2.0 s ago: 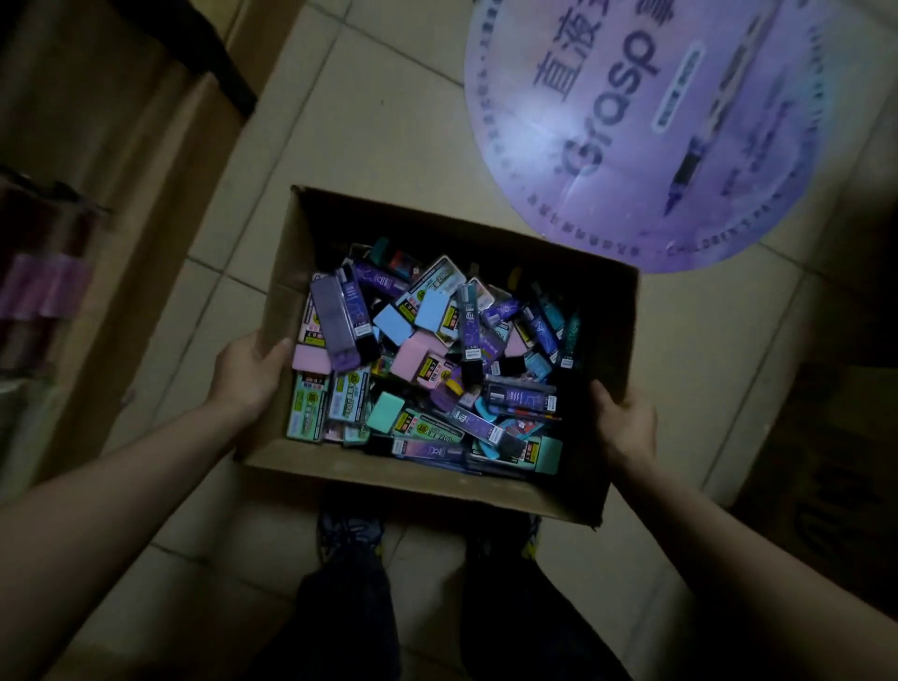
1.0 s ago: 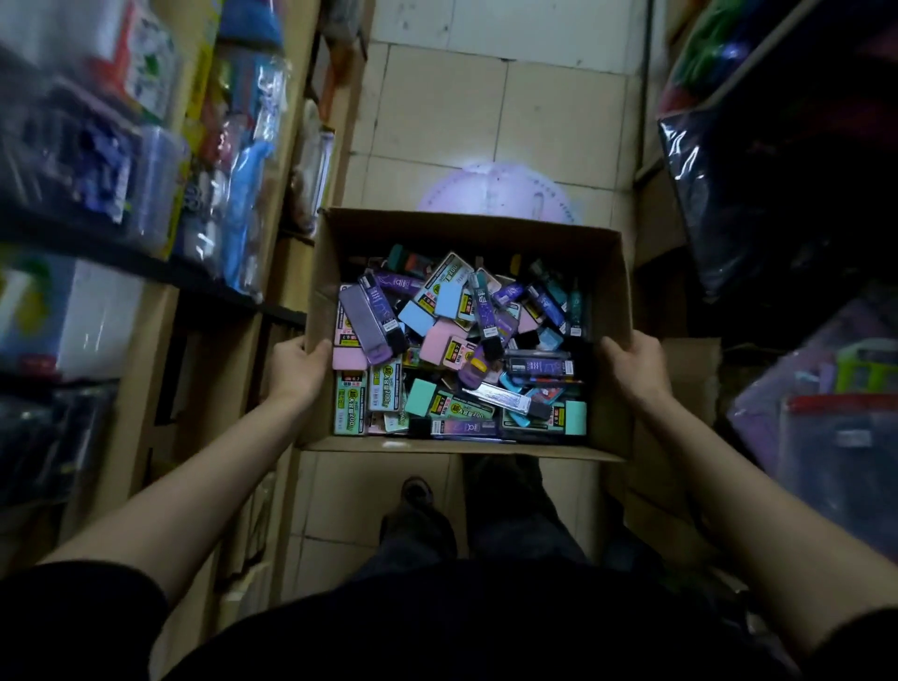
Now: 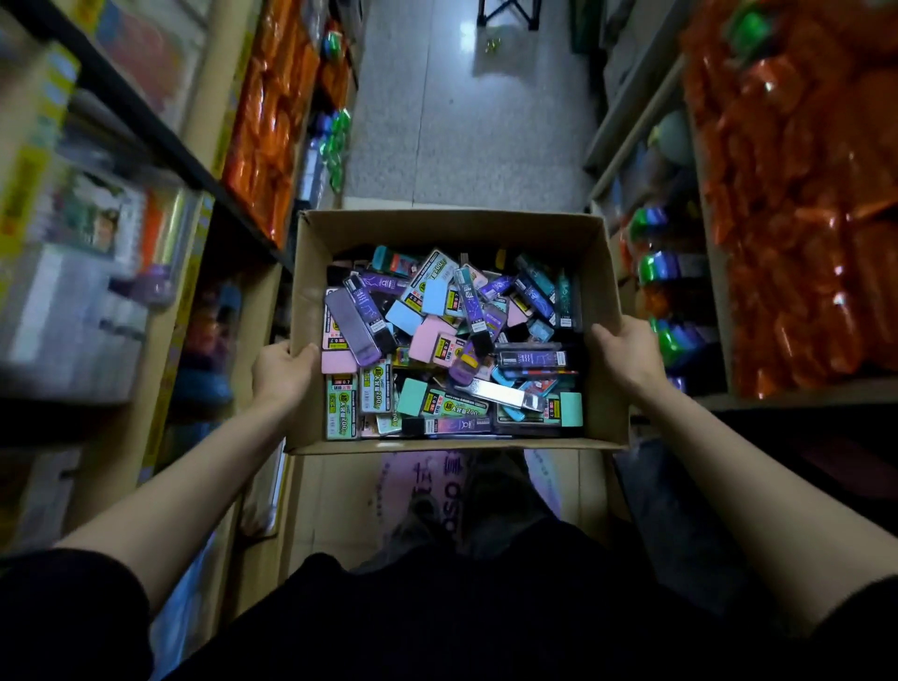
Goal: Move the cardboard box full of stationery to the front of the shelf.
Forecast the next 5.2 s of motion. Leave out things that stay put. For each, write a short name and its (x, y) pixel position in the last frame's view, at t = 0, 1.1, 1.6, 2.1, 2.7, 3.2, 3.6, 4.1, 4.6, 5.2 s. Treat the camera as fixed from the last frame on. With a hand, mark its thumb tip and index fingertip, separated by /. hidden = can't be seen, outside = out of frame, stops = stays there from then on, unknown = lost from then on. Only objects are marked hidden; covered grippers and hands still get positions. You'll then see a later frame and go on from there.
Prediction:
cardboard box of stationery: (456, 334) outside outside outside outside outside outside outside outside outside
left hand: (315, 343)/(317, 357) outside outside outside outside outside outside outside outside outside
right hand: (595, 323)/(597, 332) outside outside outside outside outside outside outside outside outside

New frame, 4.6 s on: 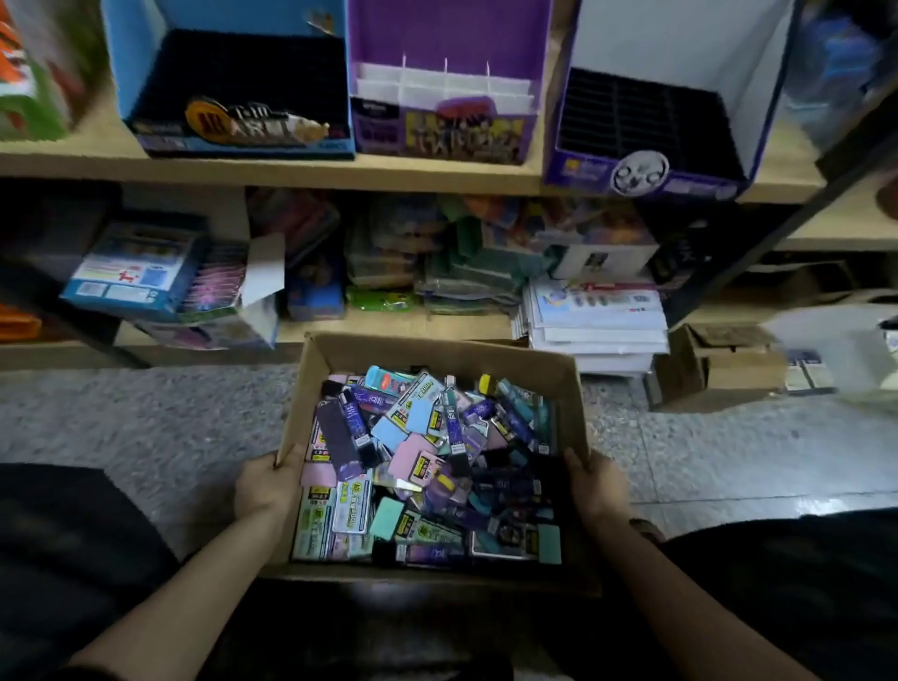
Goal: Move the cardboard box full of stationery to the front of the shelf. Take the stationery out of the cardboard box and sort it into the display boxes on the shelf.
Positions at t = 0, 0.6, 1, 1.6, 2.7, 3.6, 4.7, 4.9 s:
cardboard box of stationery: (435, 463) (459, 531) (456, 520) (461, 470) (460, 403) stops
slim blue lead case with black cap: hidden hidden hidden hidden hidden hidden (608, 195) (608, 164)
blue Ultraman lead case with red label: hidden hidden hidden hidden hidden (505, 380) (461, 139) (454, 105)
slim dark purple lead case with black cap: hidden hidden hidden hidden hidden (525, 394) (497, 150) (492, 113)
wide translucent purple lead case: (338, 440) (338, 440) (338, 440) (338, 440) hidden (471, 393) (421, 172) (417, 146)
left hand: (297, 444)/(300, 469) (309, 457)/(314, 476) (314, 467)/(317, 484) (337, 435)/(322, 423) (416, 462)/(389, 463) (507, 405)/(499, 390) (506, 197)/(479, 150) (504, 163)/(477, 109)
right hand: (568, 450)/(572, 469) (591, 486)/(583, 499) (576, 491)/(566, 505) (584, 468)/(582, 458) (487, 505)/(506, 483) (492, 391)/(485, 379) (632, 207)/(604, 198) (627, 221)/(588, 159)

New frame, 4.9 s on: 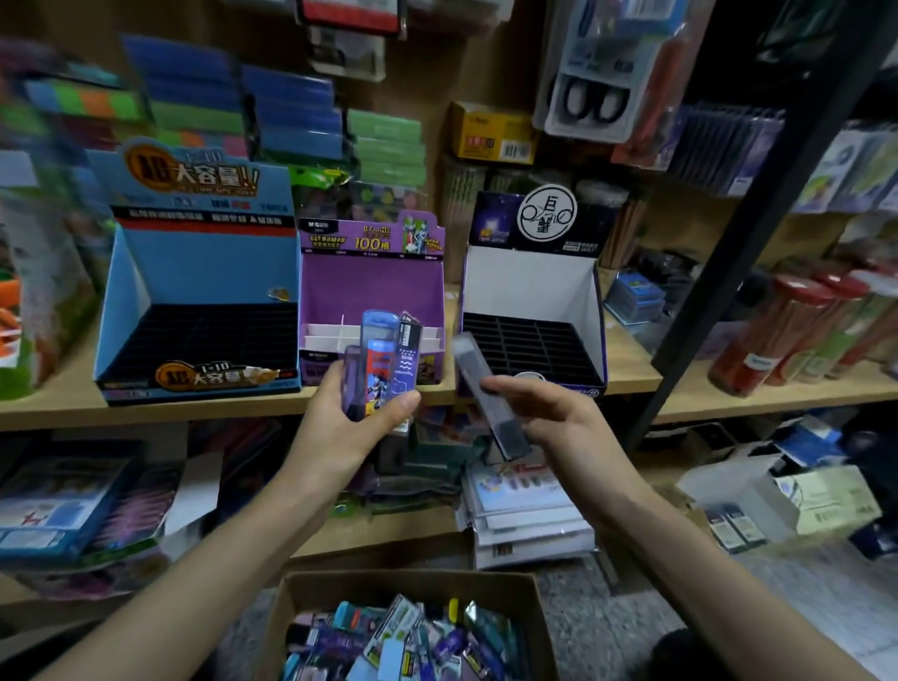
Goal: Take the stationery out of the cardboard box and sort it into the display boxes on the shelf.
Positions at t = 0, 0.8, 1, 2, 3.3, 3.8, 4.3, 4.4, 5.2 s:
slim blue lead case with black cap: (490, 396) (485, 282) (480, 284) (468, 283) stops
slim purple lead case with black cap: hidden hidden hidden (448, 375) (487, 348) (495, 284) (492, 284) (494, 283) (485, 287)
blue Ultraman lead case with red label: (377, 362) (375, 349) (377, 351) (405, 377) (413, 373) (384, 355) (392, 359) (393, 361) (413, 386)
slim dark purple lead case with black cap: (406, 365) (398, 344) (399, 347) (430, 356) (435, 337) (402, 312) (413, 318) (416, 320) (379, 369)
wide translucent purple lead case: (352, 382) (348, 367) (351, 369) (376, 390) (379, 388) (350, 367) (359, 371) (361, 372) (337, 393)
left hand: (417, 400)/(395, 361) (407, 379)/(389, 343) (411, 383)/(393, 345) (429, 407)/(419, 371) (432, 398)/(415, 361) (397, 367)/(387, 342) (406, 373)/(397, 347) (408, 375)/(399, 349) (363, 388)/(370, 371)
right hand: (518, 429)/(479, 390) (486, 275)/(491, 288) (478, 281)/(482, 299) (438, 365)/(430, 375) (508, 332)/(502, 344) (507, 267)/(506, 272) (492, 278)/(500, 295) (497, 286)/(513, 305) (412, 364)/(426, 350)

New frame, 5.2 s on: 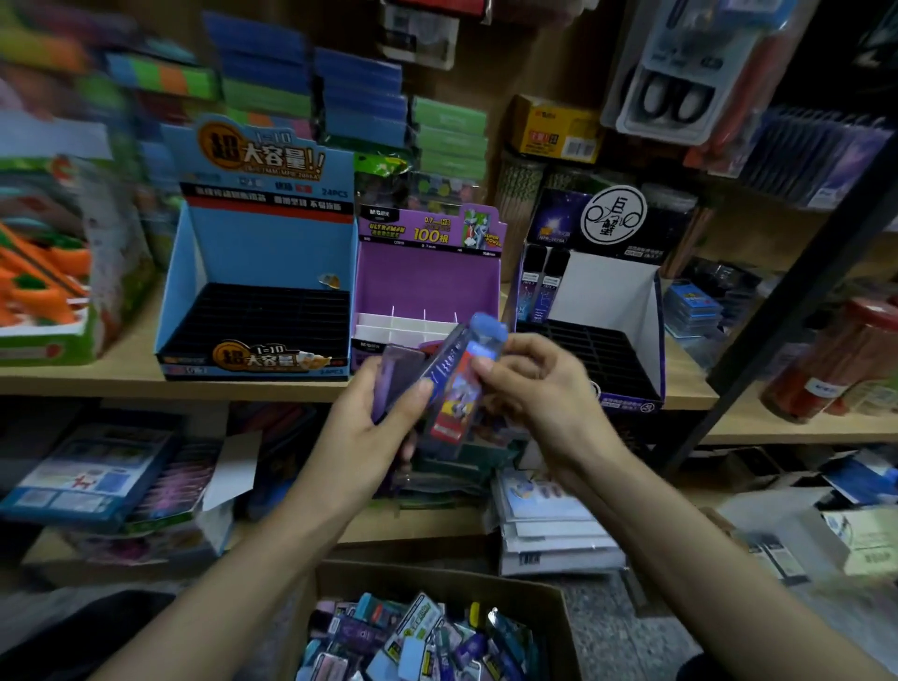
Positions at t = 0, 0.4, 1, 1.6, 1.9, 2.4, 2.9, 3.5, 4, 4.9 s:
blue Ultraman lead case with red label: (464, 385) (492, 256) (476, 287) (475, 298) stops
slim dark purple lead case with black cap: (443, 365) (388, 331) (438, 349) (472, 414) (517, 348) (572, 289) stops
wide translucent purple lead case: (397, 386) (345, 372) (388, 393) (419, 397) (395, 378) (416, 374) (436, 357) (469, 264) (452, 296) hidden
left hand: (428, 383)/(432, 366) (368, 337)/(379, 325) (424, 347)/(430, 338) (475, 376)/(464, 357) (397, 313)/(438, 321) (421, 336)/(424, 331) (415, 334)/(410, 325) (411, 340)/(386, 302) (410, 393)/(408, 323) outside
right hand: (473, 362)/(486, 349) (484, 252)/(500, 235) (470, 276)/(471, 252) (492, 426)/(483, 417) (531, 348)/(521, 349) (582, 286)/(578, 284) (586, 286)/(591, 293) (501, 234)/(507, 231) (459, 269)/(463, 260) outside

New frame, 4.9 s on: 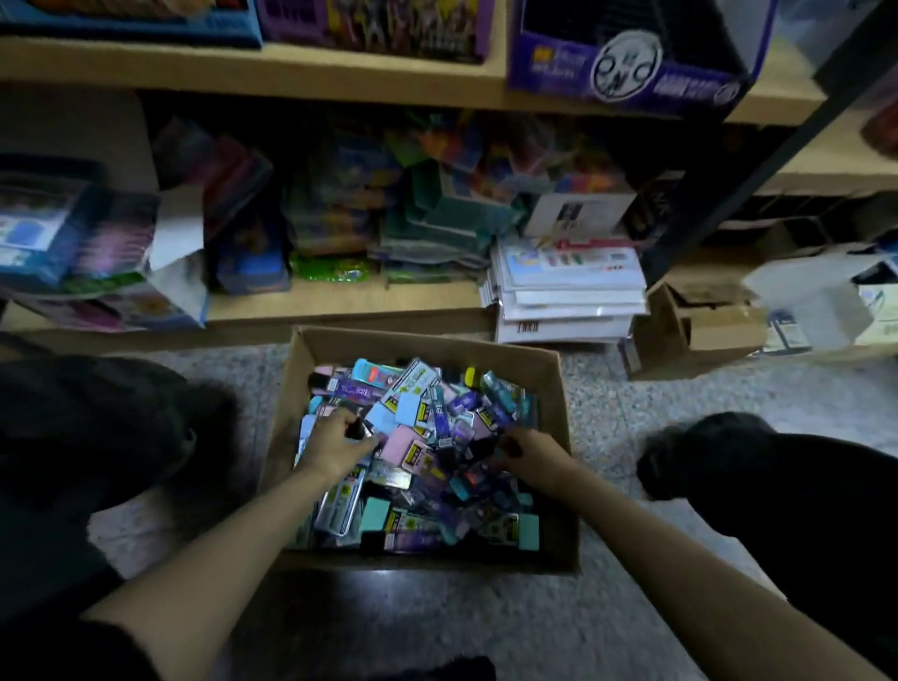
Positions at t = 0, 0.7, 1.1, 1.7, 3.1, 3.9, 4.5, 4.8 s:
teal Ultraman lead case: hidden hidden hidden hidden (446, 298) (529, 174) (547, 179) (529, 155)
teal Ultraman lead case: hidden hidden hidden hidden (444, 359) (479, 227) (463, 155) (446, 137)
wide lead case with mint green cap: hidden hidden hidden hidden (435, 416) (442, 285) (437, 204) (425, 189)
wide lead case with light blue cap: hidden hidden hidden hidden (410, 352) (430, 192) (405, 85) (386, 80)
left hand: (375, 443)/(360, 436) (357, 488)/(315, 484) (361, 498)/(321, 504) (365, 505)/(359, 493) (441, 362)/(449, 351) (503, 220)/(499, 195) (486, 131)/(473, 114) (468, 109)/(448, 89)
right hand: (495, 461)/(501, 447) (483, 494)/(497, 467) (476, 529)/(493, 448) (466, 524)/(474, 487) (452, 350)/(431, 337) (522, 197)/(504, 209) (564, 120)/(533, 159) (528, 131)/(546, 84)

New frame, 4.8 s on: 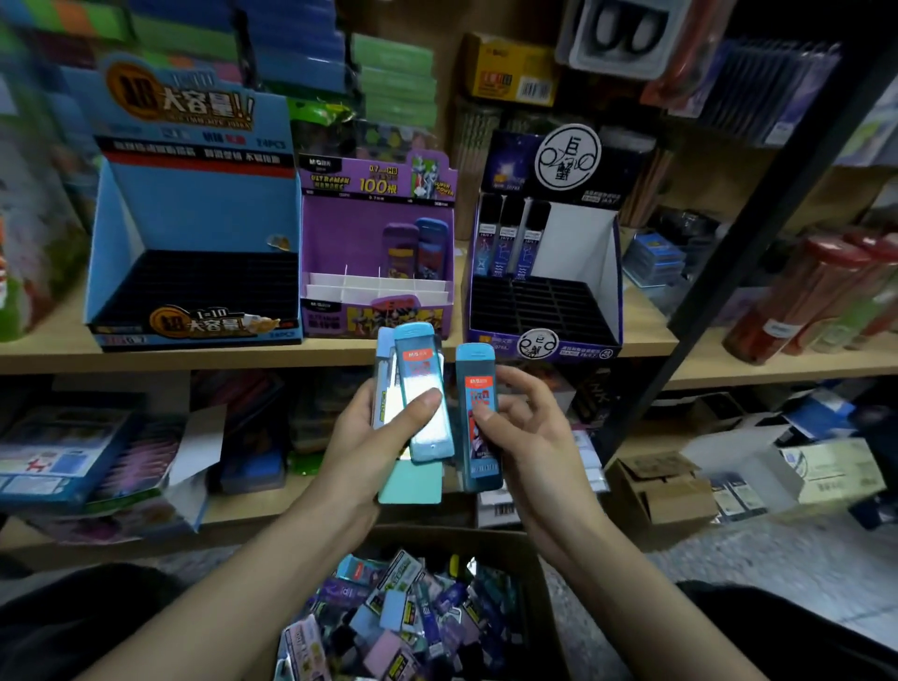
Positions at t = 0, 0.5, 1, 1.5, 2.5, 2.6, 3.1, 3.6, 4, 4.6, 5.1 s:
teal Ultraman lead case: (478, 416) (410, 230) (360, 227) (357, 217) stops
teal Ultraman lead case: (424, 392) (310, 317) (294, 326) (309, 335) (353, 248) stops
wide lead case with mint green cap: (411, 442) (296, 364) (264, 379) (275, 383) (260, 366) (267, 365) (368, 386) (494, 340) (312, 157) (242, 192) (257, 205)
wide lead case with light blue cap: (386, 379) (249, 303) (218, 310) (236, 321) (212, 312) (213, 313) (327, 312) (402, 346) (183, 272) (110, 255) (114, 250)
slim translucent gray lead case with black cap: hidden hidden hidden hidden (258, 262) (259, 261) (302, 322) (378, 409) (158, 324) (88, 307) (93, 302)
left hand: (437, 401)/(424, 373) (309, 317)/(302, 297) (281, 326)/(272, 300) (299, 334)/(289, 302) (265, 319)/(260, 302) (276, 321)/(262, 300) (367, 352)/(355, 329) (423, 386)/(429, 372) (203, 290)/(209, 274) (130, 270)/(134, 247) (134, 262)/(133, 234)
right hand: (476, 404)/(484, 375) (412, 224)/(445, 164) (364, 217)/(369, 185) (272, 277)/(294, 268) (334, 238)/(346, 241) (281, 310)/(310, 340) (397, 411)/(403, 396) (547, 323)/(551, 297) (342, 108)/(355, 90) (231, 162)/(220, 137) (248, 175)/(241, 155)

